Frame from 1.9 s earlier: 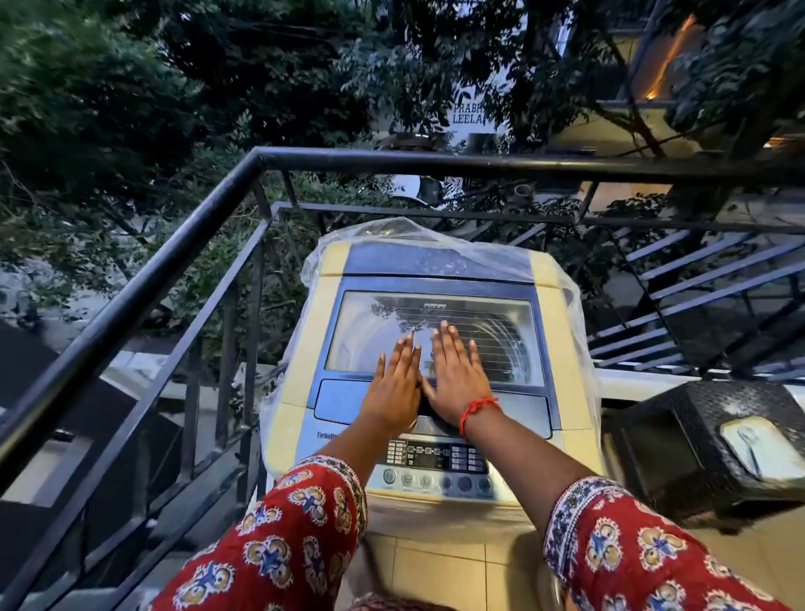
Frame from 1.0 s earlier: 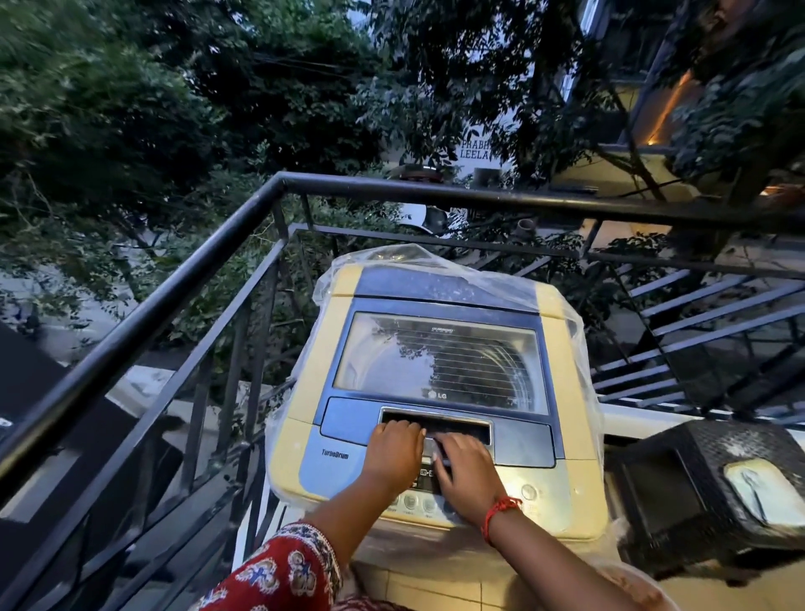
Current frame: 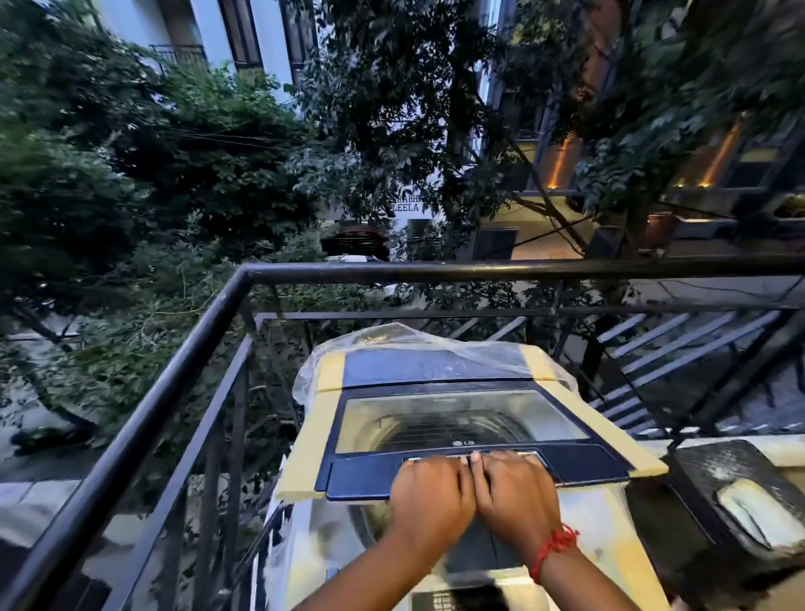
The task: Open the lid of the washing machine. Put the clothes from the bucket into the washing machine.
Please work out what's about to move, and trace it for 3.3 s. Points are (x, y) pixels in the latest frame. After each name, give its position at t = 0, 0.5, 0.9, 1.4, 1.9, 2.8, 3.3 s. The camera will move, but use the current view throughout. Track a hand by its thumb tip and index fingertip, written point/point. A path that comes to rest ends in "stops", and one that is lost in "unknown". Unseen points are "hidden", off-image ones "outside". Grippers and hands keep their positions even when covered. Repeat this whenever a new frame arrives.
washing machine lid with window: (459, 425) (471, 385) (470, 346) (456, 325) (452, 321) (453, 328) (451, 331)
left hand: (466, 491)/(448, 511) (463, 345)/(443, 378) (453, 286)/(436, 319) (443, 238)/(430, 269) (436, 224)/(422, 249) (437, 222)/(430, 237) (460, 243)/(455, 231)
right hand: (475, 456)/(486, 488) (474, 350)/(486, 385) (463, 286)/(473, 319) (452, 235)/(457, 269) (447, 219)/(453, 245) (446, 231)/(441, 233) (463, 261)/(466, 227)

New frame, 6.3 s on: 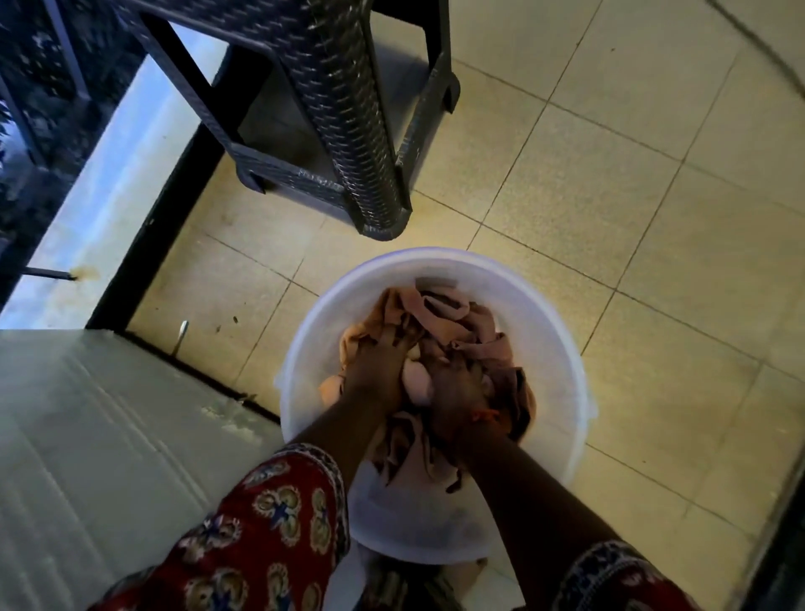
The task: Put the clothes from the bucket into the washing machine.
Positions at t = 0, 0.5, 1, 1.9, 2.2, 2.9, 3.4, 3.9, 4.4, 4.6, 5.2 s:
peach-brown cloth: hidden hidden (468, 371) hidden hidden hidden outside outside stops

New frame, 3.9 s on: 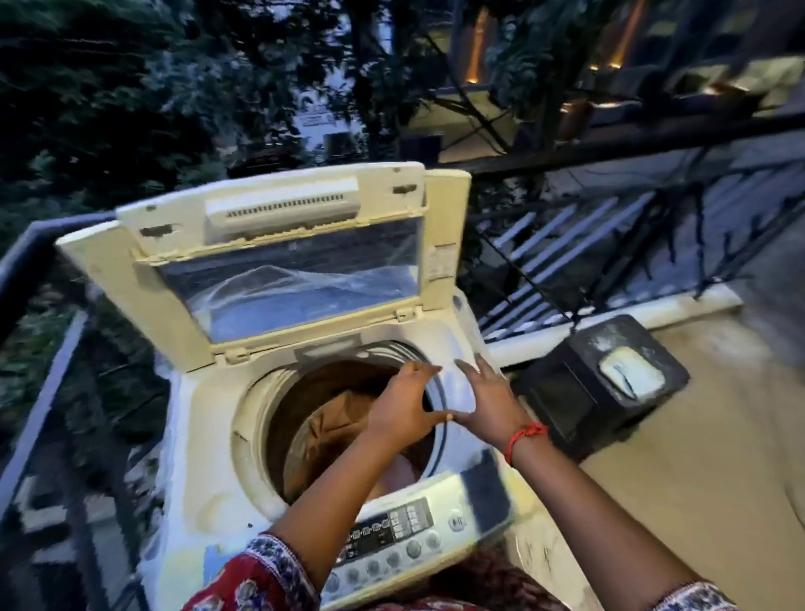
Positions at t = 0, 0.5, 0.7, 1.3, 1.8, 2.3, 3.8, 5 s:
bundle of white clothes: (541, 554) (541, 554) (541, 554) (541, 554) (541, 554) (539, 556) (673, 437) (329, 388)
left hand: (455, 416)/(437, 367) (657, 540)/(668, 482) (692, 571)/(700, 508) (605, 593)/(614, 527) (562, 567)/(583, 522) (541, 573)/(555, 530) (755, 479)/(736, 451) (324, 408)/(315, 384)
right hand: (441, 415)/(457, 358) (651, 545)/(694, 504) (688, 594)/(731, 550) (638, 604)/(682, 555) (562, 569)/(594, 534) (541, 565)/(560, 540) (756, 486)/(757, 451) (326, 411)/(320, 381)

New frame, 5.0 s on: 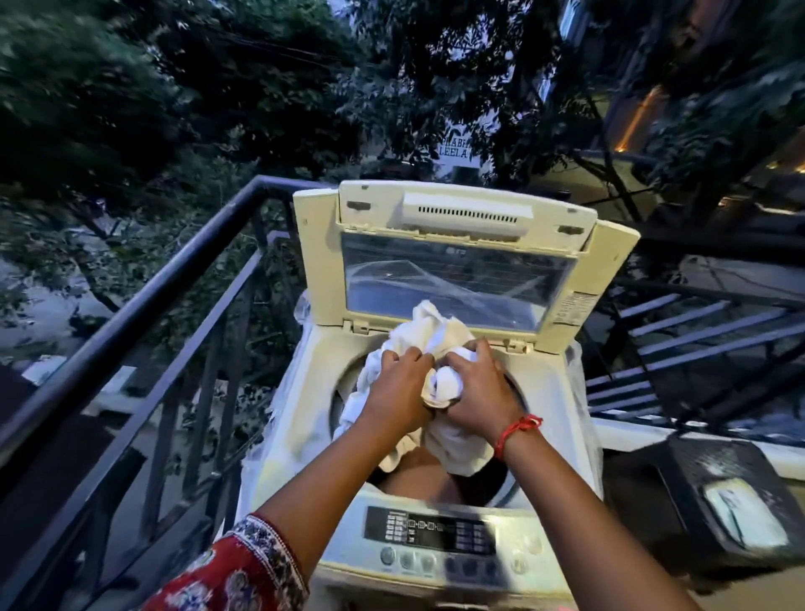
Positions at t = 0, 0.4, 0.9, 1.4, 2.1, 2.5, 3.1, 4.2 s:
bundle of white clothes: (425, 384) (414, 393) (439, 464) stops
left hand: (433, 396)/(431, 372) (431, 398)/(425, 375) (433, 414)/(421, 377) (466, 424)/(460, 383) (700, 606)/(709, 543) outside outside outside
right hand: (438, 398)/(439, 371) (428, 406)/(432, 375) (445, 432)/(440, 384) (463, 437)/(468, 392) (671, 608)/(705, 564) outside outside outside

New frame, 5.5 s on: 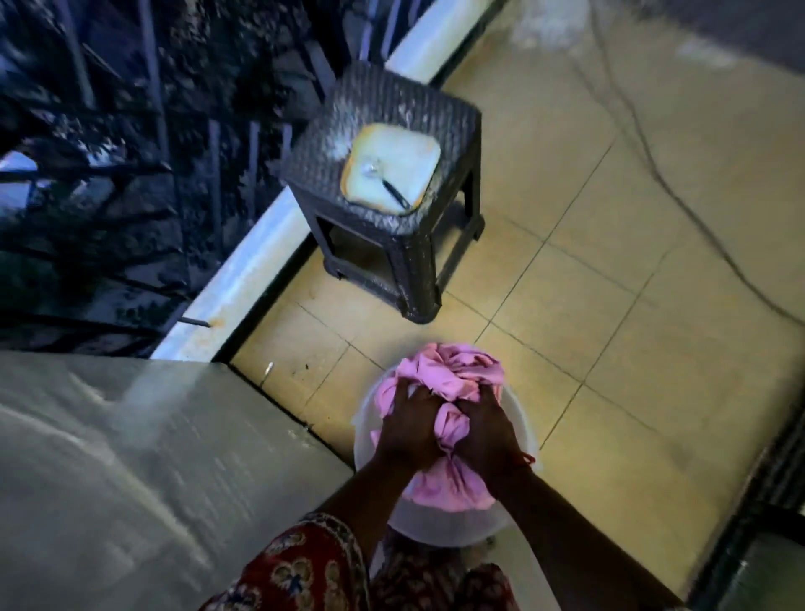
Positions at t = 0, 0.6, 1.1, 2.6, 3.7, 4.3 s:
pink cloth: (444, 418) (366, 557) hidden hidden hidden hidden
left hand: (455, 436)/(446, 399) outside/(381, 451) unknown
right hand: (443, 422)/(452, 403) outside/(359, 524) unknown

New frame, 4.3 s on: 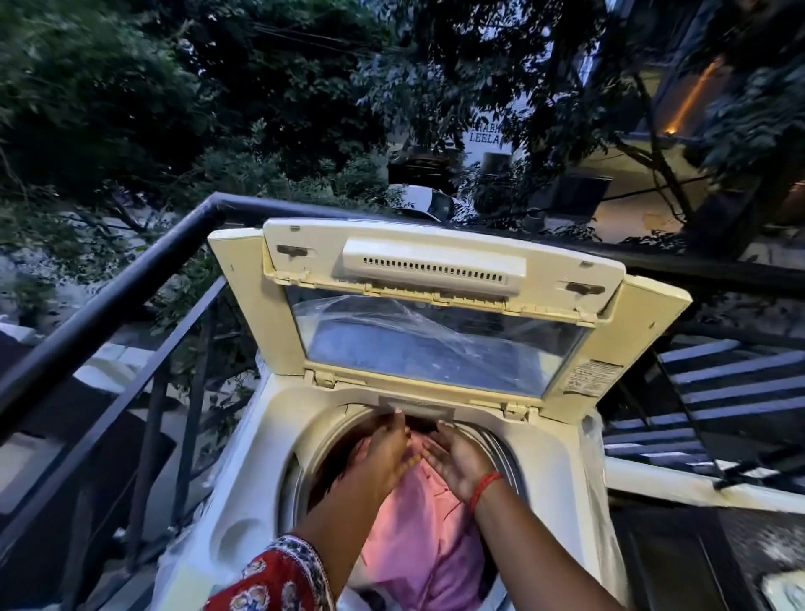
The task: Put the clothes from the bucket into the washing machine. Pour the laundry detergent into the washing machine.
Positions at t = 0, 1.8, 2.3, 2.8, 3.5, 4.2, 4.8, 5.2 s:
square detergent tray: (787, 592) (787, 592) (787, 592) (787, 592) outside (589, 510) (409, 493) (379, 475)
metal spoon: outside outside outside outside outside outside (443, 440) (407, 454)
left hand: (402, 409)/(413, 423) (615, 530)/(609, 536) outside (774, 582)/(755, 578) (740, 598)/(740, 587) (542, 528)/(555, 514) (355, 539)/(363, 527) (327, 516)/(335, 501)
right hand: (434, 428)/(432, 425) (675, 589)/(667, 579) outside outside outside (675, 588)/(697, 600) (444, 539)/(431, 528) (409, 544)/(386, 521)

